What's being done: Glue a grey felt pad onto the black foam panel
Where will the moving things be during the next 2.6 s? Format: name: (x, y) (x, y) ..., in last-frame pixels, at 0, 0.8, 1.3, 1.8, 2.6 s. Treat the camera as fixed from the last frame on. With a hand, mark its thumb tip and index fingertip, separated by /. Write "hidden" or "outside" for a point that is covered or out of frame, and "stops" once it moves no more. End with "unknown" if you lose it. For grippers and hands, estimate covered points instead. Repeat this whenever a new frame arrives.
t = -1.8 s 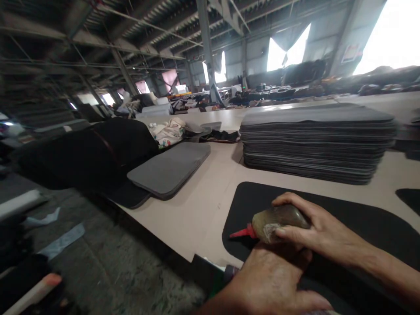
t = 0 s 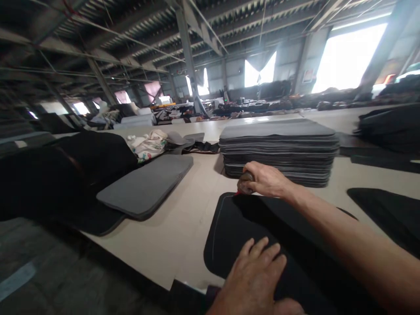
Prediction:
glue bottle with red nozzle: (246, 184) (385, 203) (416, 219) outside (374, 313)
left hand: outside/(290, 260) (269, 264)/(272, 246) (267, 268)/(252, 210) (266, 265)/(253, 211) (248, 216)/(249, 203)
right hand: (247, 183)/(246, 175) (399, 203)/(395, 196) (419, 213)/outside outside outside/(367, 289)

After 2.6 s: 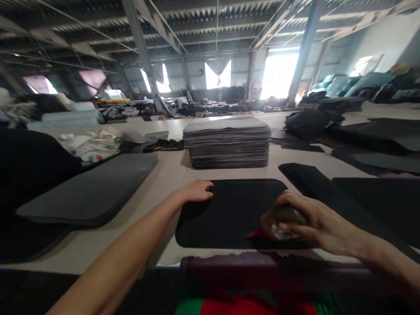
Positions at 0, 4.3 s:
glue bottle with red nozzle: (281, 223) (291, 138)
dark fabric strip: (323, 194) (349, 190)
right hand: (279, 224)/(279, 213) (350, 194)/(347, 195)

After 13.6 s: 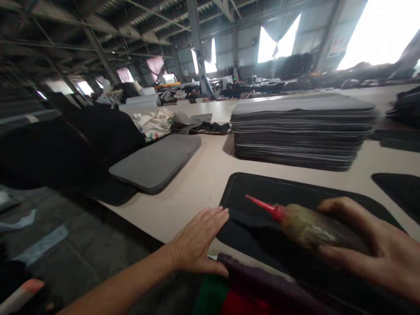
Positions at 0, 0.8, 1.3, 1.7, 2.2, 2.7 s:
glue bottle with red nozzle: (315, 231) (260, 234) (247, 227) (262, 227) (270, 230) (253, 225)
right hand: (311, 240)/(307, 218) (264, 234)/(259, 222) (253, 226)/(255, 224) (263, 223)/(271, 222) (276, 227)/(278, 224) (258, 222)/(261, 218)

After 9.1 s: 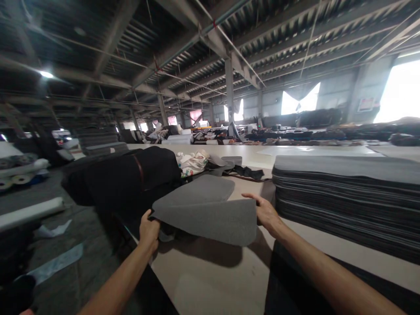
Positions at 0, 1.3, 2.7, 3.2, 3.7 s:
grey felt pad: (209, 219) outside outside outside outside
left hand: (162, 212)/(153, 208) (279, 274)/(272, 265) (292, 269)/(281, 248) (287, 278)/(282, 257) (292, 278)/(283, 256)
right hand: (244, 206)/(242, 197) outside unknown

